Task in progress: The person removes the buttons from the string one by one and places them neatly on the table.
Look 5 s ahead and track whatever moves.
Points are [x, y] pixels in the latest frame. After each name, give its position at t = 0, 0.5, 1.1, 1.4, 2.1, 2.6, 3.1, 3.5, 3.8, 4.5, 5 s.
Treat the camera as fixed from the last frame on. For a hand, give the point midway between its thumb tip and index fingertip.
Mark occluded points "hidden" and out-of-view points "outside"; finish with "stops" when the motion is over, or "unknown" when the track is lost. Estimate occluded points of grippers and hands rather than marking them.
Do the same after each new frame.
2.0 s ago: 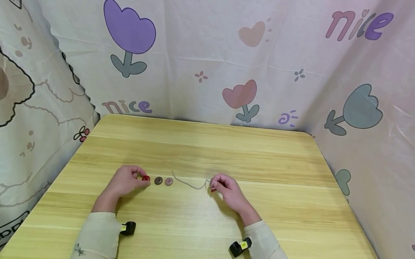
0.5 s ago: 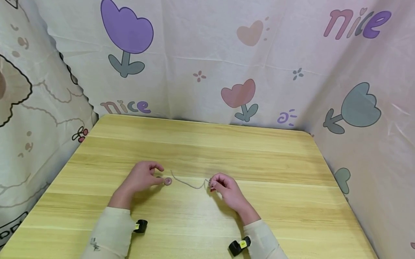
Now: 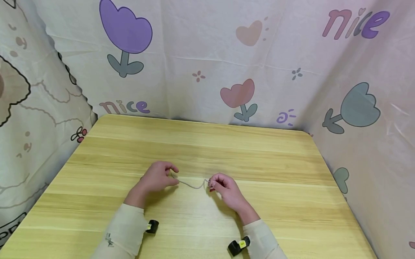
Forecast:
thin string threaded with buttons: [193, 187] [195, 188] [204, 183] [206, 181] [206, 181] [207, 182] [210, 184] [208, 181] [205, 180] [200, 178] [196, 178]
pink button: [210, 183] [210, 183] [211, 183] [211, 183] [210, 183] [210, 182] [208, 182] [203, 181] [199, 179] [190, 176] [182, 172]
left hand: [173, 180] [186, 182] [197, 183] [201, 183] [200, 182] [207, 185] [205, 186] [200, 185] [196, 184] [187, 179] [179, 175]

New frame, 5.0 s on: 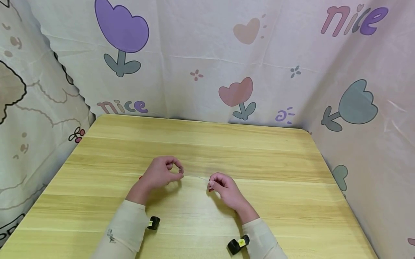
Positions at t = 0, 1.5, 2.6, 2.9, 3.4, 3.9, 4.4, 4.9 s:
thin string threaded with buttons: [195, 177] [187, 173] [183, 172] [183, 172] [181, 170] [180, 171] [184, 185] [184, 185]
pink button: [181, 171] [161, 164] [154, 163] [152, 163] [148, 161] [144, 160] [140, 159] [146, 166]
left hand: [177, 175] [157, 167] [149, 165] [147, 164] [143, 162] [138, 161] [134, 161] [141, 169]

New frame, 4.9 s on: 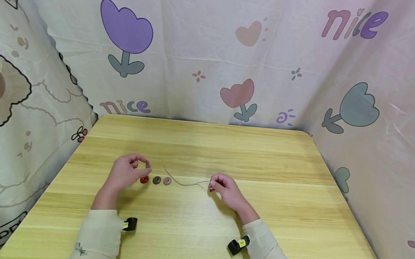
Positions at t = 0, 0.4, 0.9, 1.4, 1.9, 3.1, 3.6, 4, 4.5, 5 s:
thin string threaded with buttons: [186, 185] [186, 185] [186, 185] [187, 185] [186, 185] [187, 184] [187, 185] [193, 184] [202, 181] [206, 181]
pink button: [148, 165] [154, 174] [158, 181] [162, 185] [164, 190] [166, 192] [166, 194] [166, 194] hidden hidden
left hand: [143, 168] [149, 177] [154, 185] [157, 190] [158, 195] [161, 196] [167, 186] [181, 181] [194, 184] [203, 184]

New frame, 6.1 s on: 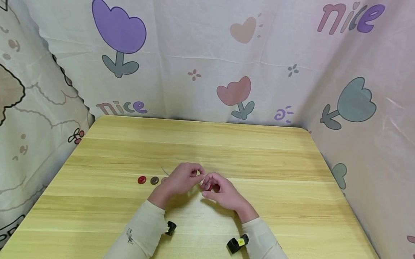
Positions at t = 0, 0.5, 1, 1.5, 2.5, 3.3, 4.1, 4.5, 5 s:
thin string threaded with buttons: [202, 177] [202, 178] [203, 179] [201, 178] [197, 181] stops
pink button: [206, 186] [207, 185] [209, 184] [204, 181] [201, 183] [203, 182] [200, 182] [196, 179] [191, 176]
left hand: [200, 179] [197, 179] [197, 180] [195, 180] [193, 181] [199, 185] [197, 186] [193, 184] [188, 181]

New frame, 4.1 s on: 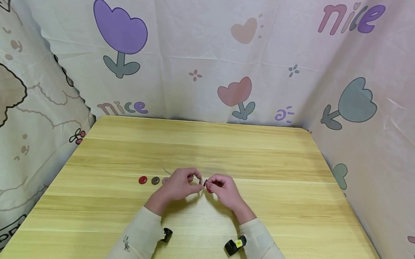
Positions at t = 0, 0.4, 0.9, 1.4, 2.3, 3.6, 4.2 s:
thin string threaded with buttons: [196, 179] [194, 177] [197, 178] [193, 178] [189, 176] [184, 175] [183, 174]
pink button: [201, 182] [197, 179] [192, 176] [186, 174] [175, 171] [160, 168] [154, 168]
left hand: [198, 186] [194, 184] [189, 181] [182, 177] [172, 175] [155, 170] [150, 171]

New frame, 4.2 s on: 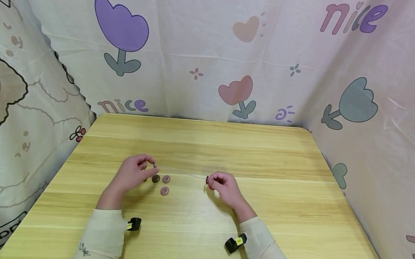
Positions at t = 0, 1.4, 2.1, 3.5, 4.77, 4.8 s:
pink button: [155, 166] [146, 166] [138, 165] [149, 188] [152, 190] [152, 190]
left hand: [150, 169] [141, 168] [133, 166] [145, 191] [149, 193] [149, 192]

